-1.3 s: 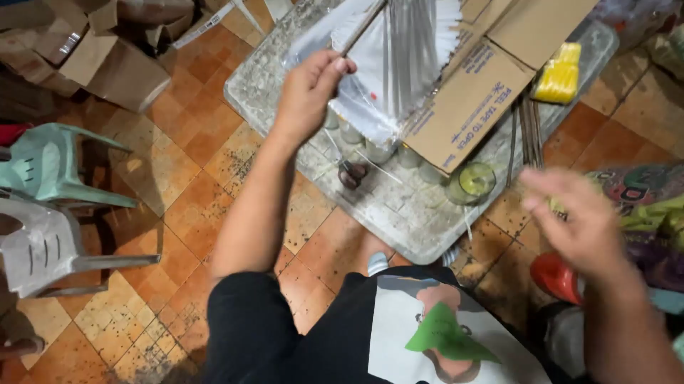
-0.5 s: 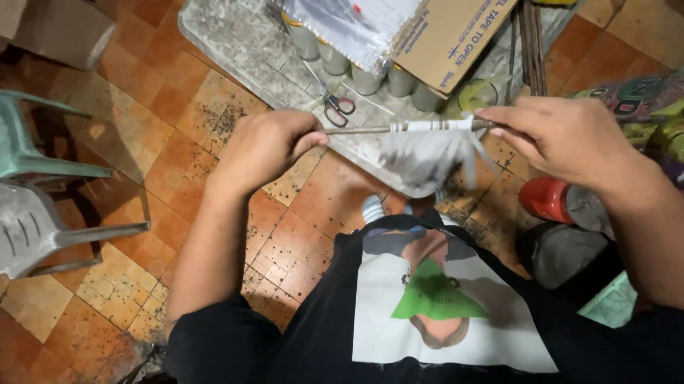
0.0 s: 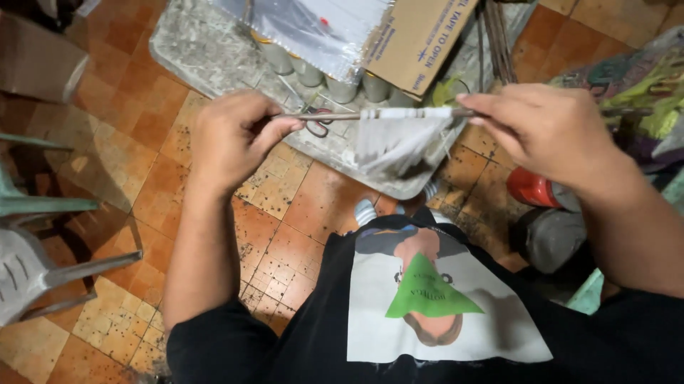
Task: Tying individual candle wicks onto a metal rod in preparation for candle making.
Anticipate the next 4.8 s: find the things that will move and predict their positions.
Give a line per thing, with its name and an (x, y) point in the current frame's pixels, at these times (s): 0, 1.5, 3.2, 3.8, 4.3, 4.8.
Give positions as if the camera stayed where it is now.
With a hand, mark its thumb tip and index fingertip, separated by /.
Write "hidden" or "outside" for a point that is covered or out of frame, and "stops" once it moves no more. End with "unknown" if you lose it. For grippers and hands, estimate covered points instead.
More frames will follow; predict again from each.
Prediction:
dark thin metal rod: (449, 112) (405, 130) (410, 134) (349, 169) (352, 170) (415, 117)
bunch of thin white candles: (403, 142) (376, 136) (366, 157) (335, 159) (333, 159) (376, 142)
bundle of bare metal rods: (499, 43) (488, 25) outside (192, 35) (208, 21) (214, 38)
left hand: (302, 125)/(278, 129) (317, 169)/(306, 171) (312, 175)/(303, 180) (327, 180)/(318, 189) (331, 176)/(328, 190) (324, 154)/(311, 161)
right hand: (474, 121)/(463, 106) (471, 60)/(506, 48) (487, 3)/outside (242, 84)/(246, 68) (251, 83)/(265, 57) (334, 89)/(318, 73)

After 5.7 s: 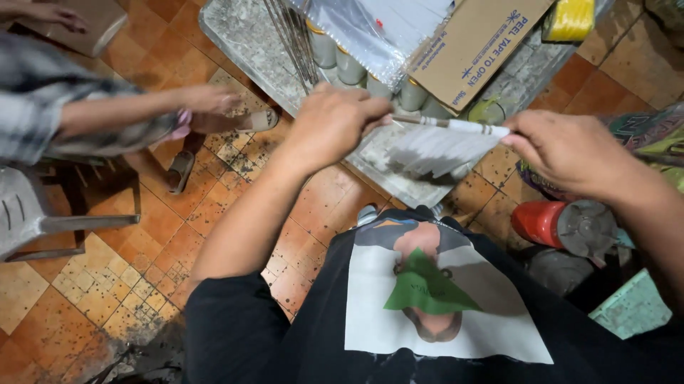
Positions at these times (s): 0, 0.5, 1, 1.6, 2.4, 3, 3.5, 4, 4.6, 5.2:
dark thin metal rod: (497, 131) (474, 155) (515, 184) (517, 177) (492, 144) (479, 147) (477, 151) (465, 154) (477, 147) (473, 144)
bunch of thin white candles: (440, 149) (441, 174) (428, 168) (435, 150) (423, 136) (418, 146) (414, 150) (408, 153) (420, 147) (417, 147)
thin white threading stick: (378, 106) (378, 106) hidden hidden (365, 98) (376, 121) (381, 122) (436, 149) (391, 128) (379, 123)
short yellow plastic twine: hidden (323, 108) hidden hidden (330, 114) (330, 155) (341, 152) (350, 160) (360, 169) (342, 159)
left hand: (393, 118)/(389, 119) (458, 160)/(451, 147) (350, 88)/(350, 98) (352, 125)/(361, 97) (321, 108)/(336, 101) (347, 120)/(350, 122) (362, 119)/(358, 125) (392, 139)/(399, 136) (362, 128)/(365, 129) (348, 120)/(348, 123)
right hand: (509, 137)/(512, 137) (473, 161)/(478, 155) (525, 189)/(526, 188) (525, 180)/(524, 177) (497, 145)/(499, 144) (490, 153)/(492, 151) (485, 156)/(486, 153) (471, 157)/(477, 153) (491, 155)/(496, 151) (486, 151)/(493, 148)

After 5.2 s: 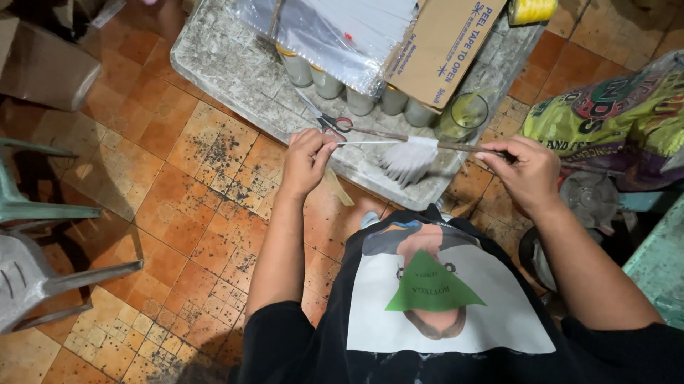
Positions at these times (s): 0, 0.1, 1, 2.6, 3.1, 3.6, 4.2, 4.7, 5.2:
dark thin metal rod: (465, 147) (465, 148) (455, 144) (486, 65) (506, 59) outside outside outside outside
bunch of thin white candles: (409, 158) (408, 159) (397, 155) (394, 126) (392, 122) (392, 113) (395, 105) (405, 108) (404, 137)
thin white threading stick: (369, 143) (369, 144) (421, 136) hidden (412, 78) (410, 74) (407, 70) (422, 74) (434, 105)
short yellow plastic twine: (338, 188) (339, 186) hidden hidden hidden (402, 171) (398, 146) (393, 142) (372, 147)
left hand: (337, 144)/(337, 146) (339, 143)/(340, 146) (374, 147)/(379, 142) (375, 124)/(382, 120) (374, 120)/(381, 117) (377, 101)/(379, 101) (379, 101)/(381, 105) (386, 100)/(388, 105) (397, 96)/(394, 100)
right hand: (480, 152)/(486, 148) (477, 153)/(481, 148) (465, 150)/(463, 145) (558, 40)/(544, 42) (569, 35)/(574, 18) (670, 9)/outside outside (462, 53)/(449, 58) (390, 115)/(390, 113)

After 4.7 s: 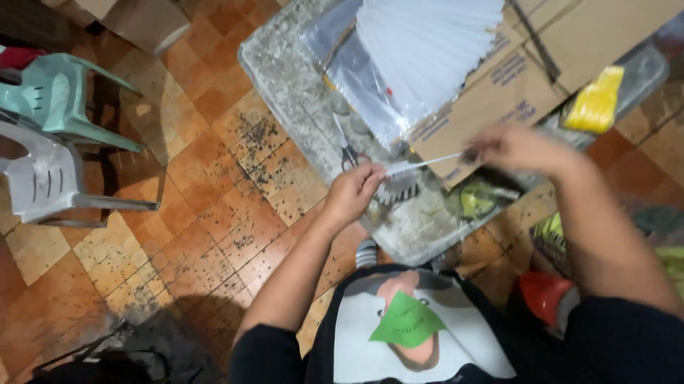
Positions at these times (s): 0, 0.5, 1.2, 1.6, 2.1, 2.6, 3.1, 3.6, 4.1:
bunch of thin white candles: (399, 187) (387, 213) (383, 210) (386, 217) (387, 217) (387, 215) (383, 216) (382, 214) (390, 210)
thin white threading stick: (424, 163) (419, 199) (401, 185) (418, 224) (438, 252) (475, 313) hidden hidden hidden
short yellow plastic twine: (376, 213) (351, 213) (350, 184) (423, 195) (403, 203) (438, 243) (436, 245) (434, 243) (453, 188)
left hand: (382, 174)/(385, 177) (388, 179)/(386, 179) (443, 235)/(443, 234) (474, 292)/(479, 299) (493, 350)/(503, 350) outside (366, 187)/(359, 188) (392, 186)/(396, 172) (402, 162)/(410, 156)
right hand: (476, 153)/(465, 150) (384, 186)/(386, 183) (391, 182)/(385, 184) (391, 182)/(387, 187) (390, 183)/(409, 152) (393, 179)/(389, 170) (400, 183)/(405, 158) (401, 185)/(412, 155) (434, 167)/(427, 146)

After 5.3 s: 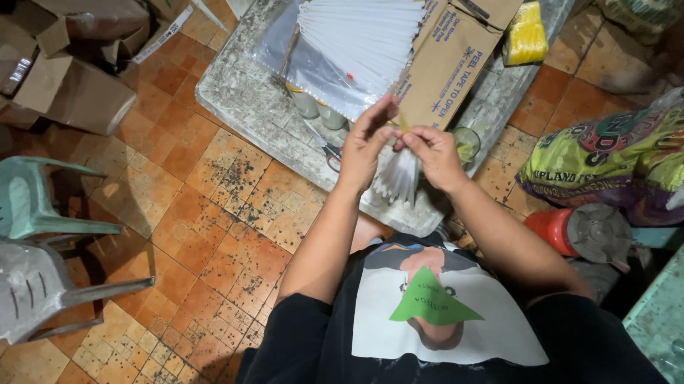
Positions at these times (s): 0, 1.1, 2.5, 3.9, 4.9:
short yellow plastic twine: (403, 125) (427, 141) (417, 137) (404, 142) (413, 136)
left hand: (394, 126)/(388, 94) (424, 138)/(422, 124) (413, 136)/(415, 134) (403, 142)/(405, 138) (409, 136)/(408, 131)
right hand: (401, 136)/(396, 136) (416, 135)/(419, 126) (419, 138)/(422, 134) (410, 139)/(411, 132) (417, 133)/(418, 130)

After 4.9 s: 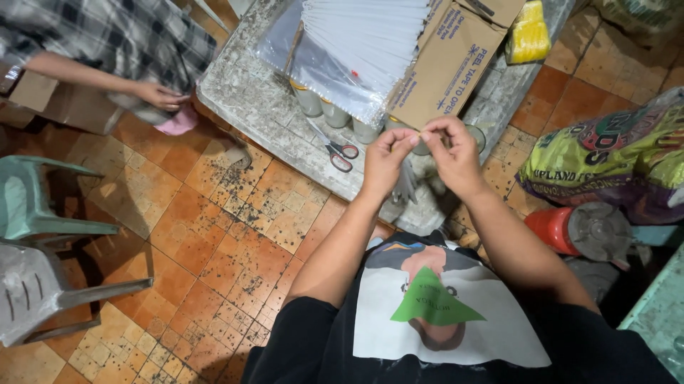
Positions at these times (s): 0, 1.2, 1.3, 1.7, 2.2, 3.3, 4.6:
bunch of thin white candles: (405, 179) (410, 164) (413, 166) (446, 130) (556, 100) outside hidden
short yellow plastic twine: (420, 134) (410, 134) (414, 134) (459, 107) outside hidden hidden
light brown thin rod: (295, 45) (295, 45) (295, 45) (295, 45) (306, 27) (237, 41) (420, 48)
fanned bunch of thin white candles: (363, 37) (363, 37) (363, 37) (363, 37) (363, 37) (274, 113) (357, 50)
left hand: (417, 135)/(416, 129) (407, 129)/(404, 135) (410, 129)/(407, 134) (327, 63)/(329, 66) (301, 51)/(299, 54) (251, 164)/(256, 158) (394, 82)/(394, 78)
right hand: (425, 132)/(426, 129) (414, 144)/(416, 148) (418, 150)/(421, 152) (463, 111)/(470, 120) (653, 11)/(631, 7) outside (522, 144)/(518, 137)

